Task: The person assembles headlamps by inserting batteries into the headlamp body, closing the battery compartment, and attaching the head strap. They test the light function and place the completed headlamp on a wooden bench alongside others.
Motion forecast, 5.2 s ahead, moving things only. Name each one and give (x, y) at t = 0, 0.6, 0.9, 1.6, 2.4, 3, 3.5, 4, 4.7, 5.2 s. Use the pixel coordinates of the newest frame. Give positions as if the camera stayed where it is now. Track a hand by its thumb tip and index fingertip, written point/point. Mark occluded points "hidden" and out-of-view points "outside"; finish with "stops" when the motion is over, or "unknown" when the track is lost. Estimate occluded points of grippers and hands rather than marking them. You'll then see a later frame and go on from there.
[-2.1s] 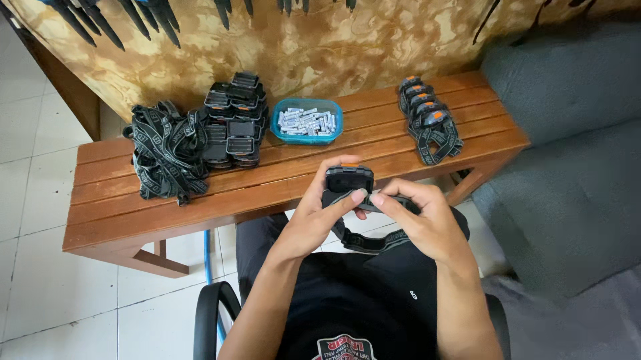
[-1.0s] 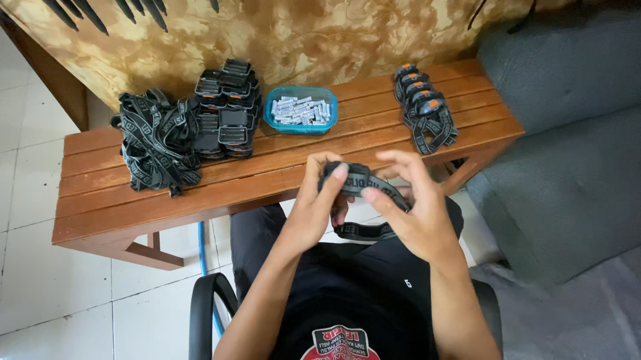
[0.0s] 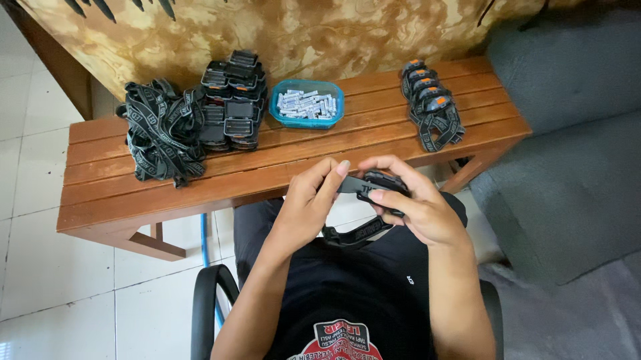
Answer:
black and orange headlamp with strap: (384, 187) (387, 186) (379, 183) (397, 186) (393, 194) (397, 188) (390, 199) (382, 205) (464, 140) (477, 138)
left hand: (342, 164)/(339, 193) (362, 180)/(363, 178) (358, 168)/(361, 160) (356, 192)/(369, 182) (364, 181)/(364, 191) (361, 182)/(359, 192) (357, 170)/(356, 184) (358, 175)/(356, 175) (316, 165)/(306, 140) (340, 175)/(329, 151)
right hand: (375, 195)/(363, 169) (374, 186)/(365, 164) (367, 190)/(367, 162) (399, 188)/(382, 162) (372, 200)/(371, 173) (373, 198)/(387, 164) (371, 203)/(372, 183) (378, 189)/(367, 185) (445, 151)/(465, 131) (465, 133)/(488, 109)

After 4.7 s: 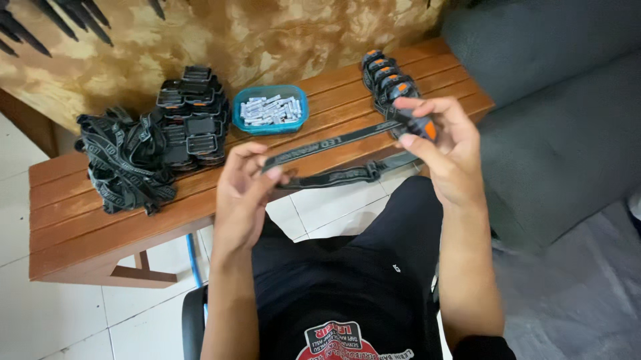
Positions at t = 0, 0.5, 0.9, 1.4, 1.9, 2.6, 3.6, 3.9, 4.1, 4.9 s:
black and orange headlamp with strap: (415, 125) (427, 121) (382, 133) (397, 162) (396, 192) (400, 205) (400, 201) (401, 200) (400, 201) (397, 221)
left hand: (276, 171)/(263, 147) (304, 177)/(290, 154) (348, 188)/(338, 155) (333, 186)/(341, 166) (332, 208)/(333, 198) (322, 213)/(322, 203) (324, 219)/(327, 206) (307, 213)/(307, 204) (317, 212)/(319, 200) (333, 213)/(338, 221)
right hand: (399, 138)/(415, 116) (413, 118)/(432, 90) (365, 120)/(373, 104) (385, 147)/(367, 147) (365, 180)/(358, 180) (371, 205)/(378, 208) (379, 208)/(388, 210) (388, 201)/(393, 213) (382, 204)/(387, 212) (352, 227)/(352, 210)

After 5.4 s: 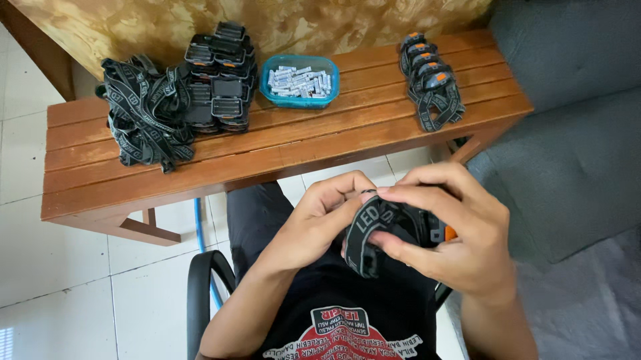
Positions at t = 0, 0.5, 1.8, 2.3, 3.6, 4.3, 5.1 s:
black and orange headlamp with strap: (433, 227) (433, 230) (489, 122) (382, 160) (523, 57) (471, 27) (439, 34)
left hand: (370, 193)/(373, 212) (370, 182)/(376, 200) (351, 220)/(345, 206) (378, 188)/(375, 137) (402, 147)/(399, 134) (433, 61)/(408, 38) (415, 43)/(400, 32)
right hand: (369, 227)/(384, 190) (377, 216)/(395, 184) (455, 112)/(474, 101) (378, 180)/(376, 149) (519, 74)/(533, 50) (471, 45)/(467, 23) (444, 47)/(447, 24)

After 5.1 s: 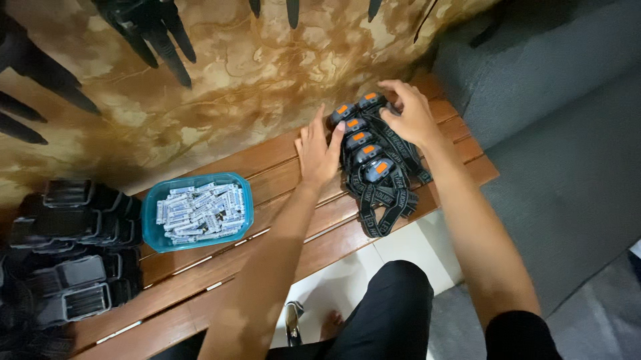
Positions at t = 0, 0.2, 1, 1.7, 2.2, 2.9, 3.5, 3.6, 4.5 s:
left hand: (342, 125)/(323, 105) (337, 125)/(336, 106) (337, 126)/(329, 106) (321, 188)/(310, 162) (321, 192)/(311, 168) stops
right hand: (381, 113)/(380, 85) (379, 115)/(380, 89) (381, 184)/(383, 162) (407, 154)/(409, 147) (407, 167)/(406, 158) (421, 138)/(424, 131) (413, 137)/(410, 135) (417, 140)/(411, 137) (402, 119)/(403, 113)

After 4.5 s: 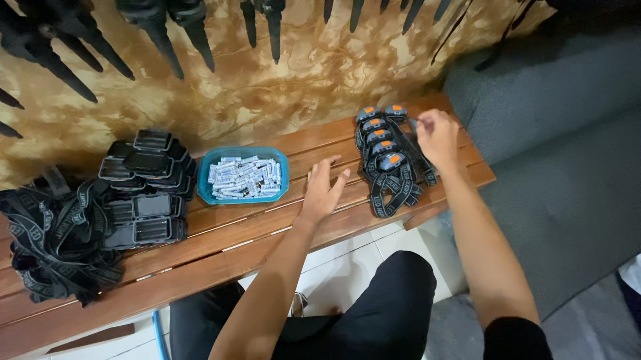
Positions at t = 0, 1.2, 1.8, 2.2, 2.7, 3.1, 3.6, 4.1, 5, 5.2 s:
open black headlamp body: (152, 219) (147, 229) (202, 227) (284, 239) (282, 224) (289, 225) stops
white battery: hidden hidden hidden hidden hidden hidden hidden (245, 172) (288, 196) (310, 204)
left hand: (347, 172)/(341, 157) (157, 246)/(112, 243) (210, 255)/(169, 235) (279, 258)/(274, 225) (279, 248)/(266, 209) (261, 236)/(253, 220) (249, 182)/(248, 166) (244, 179)/(247, 169) (288, 187)/(282, 177) (307, 192)/(299, 186)
right hand: (417, 125)/(418, 120) (307, 198)/(315, 178) (312, 195)/(316, 179) (313, 198)/(317, 186) (296, 223)/(309, 195) (302, 217)/(312, 197) (307, 210)/(314, 198) (311, 210)/(317, 199) (311, 211)/(318, 197) (322, 209)/(317, 202)

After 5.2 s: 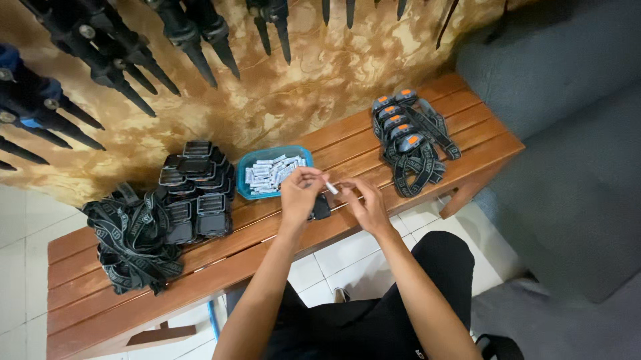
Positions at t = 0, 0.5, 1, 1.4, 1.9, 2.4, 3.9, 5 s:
open black headlamp body: (319, 208) (319, 208) (307, 209) (323, 199) (328, 198) (329, 197) (335, 198) (321, 209)
white battery: (332, 187) (348, 176) (342, 180) (336, 182) (338, 179) (327, 195) (329, 195) (317, 201)
left hand: (328, 176)/(320, 172) (316, 185)/(310, 182) (316, 223)/(295, 202) (331, 214)/(308, 197) (338, 211)/(317, 192) (331, 215)/(320, 187) (282, 173)/(273, 171) (315, 213)/(313, 210)
right hand: (343, 189)/(338, 183) (354, 182)/(347, 181) (347, 183)/(343, 180) (332, 186)/(335, 179) (339, 178)/(336, 166) (325, 193)/(323, 185) (326, 201)/(332, 185) (320, 205)/(316, 189)

